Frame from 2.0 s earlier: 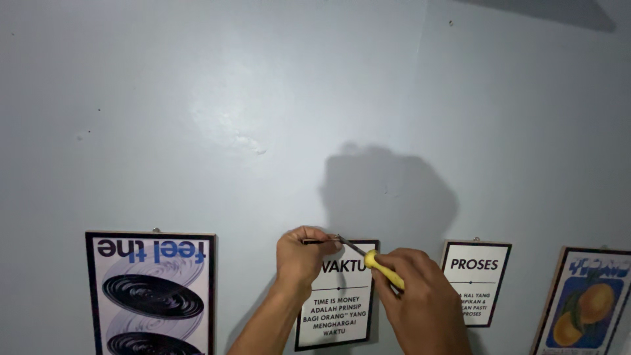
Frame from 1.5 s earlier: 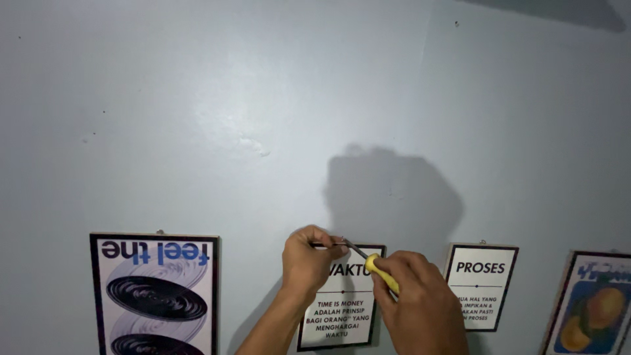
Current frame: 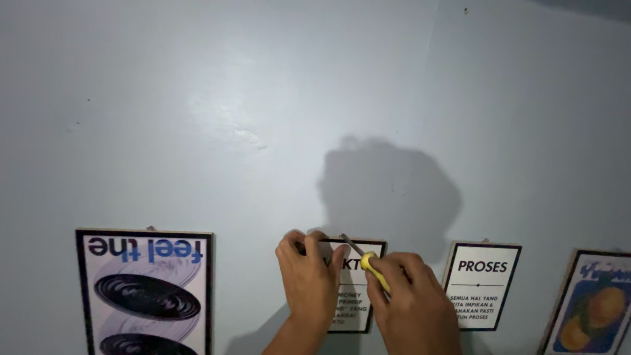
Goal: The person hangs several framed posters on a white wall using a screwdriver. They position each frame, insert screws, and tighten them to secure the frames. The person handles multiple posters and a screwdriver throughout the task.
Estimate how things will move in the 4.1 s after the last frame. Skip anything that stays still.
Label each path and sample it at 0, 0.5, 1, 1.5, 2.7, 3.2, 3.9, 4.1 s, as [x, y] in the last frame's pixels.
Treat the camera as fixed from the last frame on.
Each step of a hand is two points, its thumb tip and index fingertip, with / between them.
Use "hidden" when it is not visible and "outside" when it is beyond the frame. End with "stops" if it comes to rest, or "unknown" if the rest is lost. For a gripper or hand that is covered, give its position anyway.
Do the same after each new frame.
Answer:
yellow-handled screwdriver: [369, 261] [362, 259] [361, 267] [357, 272] [382, 243] [375, 250] [369, 242] [371, 248]
framed WAKTU text poster: [345, 286] [342, 285] [341, 287] [339, 289] [326, 288] [326, 279] stops
left hand: [345, 249]/[320, 233] [339, 250]/[330, 232] [338, 253]/[327, 233] [336, 254]/[326, 236] [356, 282]/[307, 233] [349, 284]/[296, 245] [333, 287]/[294, 242] [330, 290]/[293, 243]
right hand: [369, 275]/[374, 259] [360, 277]/[370, 256] [363, 292]/[377, 264] [360, 301]/[379, 279] [370, 259]/[391, 257] [366, 262]/[381, 260] [360, 254]/[375, 254] [359, 257]/[372, 254]

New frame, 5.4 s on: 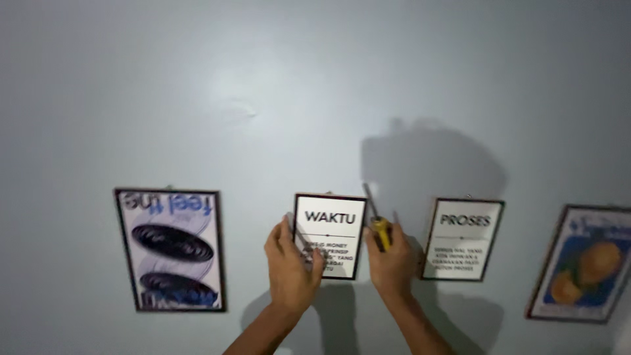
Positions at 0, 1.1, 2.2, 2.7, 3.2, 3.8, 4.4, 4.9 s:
yellow-handled screwdriver: [379, 224] [390, 305] [374, 311] [372, 205] [373, 203] [373, 205] [383, 209] [394, 221]
framed WAKTU text poster: [328, 237] [323, 227] [323, 227] [323, 222] [334, 228] [333, 233] [336, 234] [327, 231]
left hand: [316, 252]/[281, 220] [306, 297]/[281, 253] outside/[280, 308] [310, 284]/[329, 205] [322, 258]/[332, 194] [326, 260]/[328, 194] [332, 258]/[317, 196] [323, 270]/[294, 217]
right hand: [367, 232]/[381, 232] [397, 331]/[412, 301] [367, 330]/[383, 307] [364, 220]/[373, 211] [363, 205]/[370, 194] [363, 206]/[372, 190] [368, 207]/[376, 193] [375, 215]/[383, 200]

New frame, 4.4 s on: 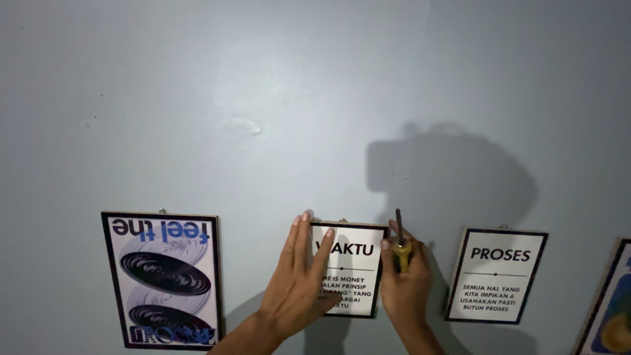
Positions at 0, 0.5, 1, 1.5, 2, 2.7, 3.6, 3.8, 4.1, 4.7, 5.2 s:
yellow-handled screwdriver: [402, 248] [416, 264] [403, 297] outside outside outside outside outside outside outside outside
framed WAKTU text poster: [346, 269] [329, 263] stops
left hand: [340, 303]/[326, 230] [329, 318]/[299, 255] outside/[279, 307] outside outside outside outside outside outside outside outside
right hand: [385, 245]/[393, 228] [393, 256]/[402, 238] [385, 305]/[401, 280] outside outside outside outside outside outside outside outside

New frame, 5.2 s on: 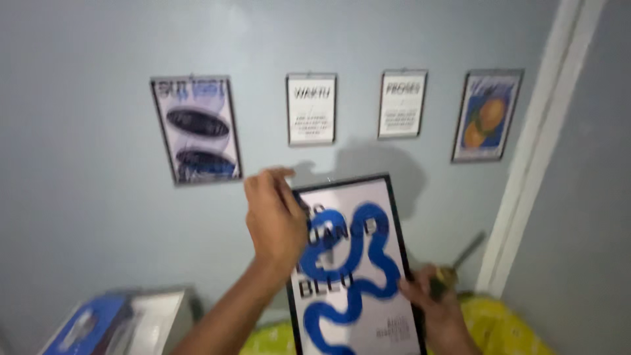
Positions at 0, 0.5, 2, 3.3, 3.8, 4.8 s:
yellow-handled screwdriver: [447, 275] [507, 176] [401, 49] [401, 64] [410, 59] [403, 61]
framed blue squiggle poster: [353, 276] [396, 122] [419, 48] [420, 67] [428, 57] [432, 50]
left hand: [284, 189]/[285, 176] [377, 65]/[381, 55] [388, 61]/[382, 31] [391, 71]/[391, 56] [389, 71]/[383, 43] [396, 69]/[393, 62]
right hand: [403, 282]/[424, 288] [429, 151]/[439, 154] [402, 56]/[400, 45] [403, 73]/[405, 70] [407, 69]/[405, 69] [402, 67]/[404, 66]

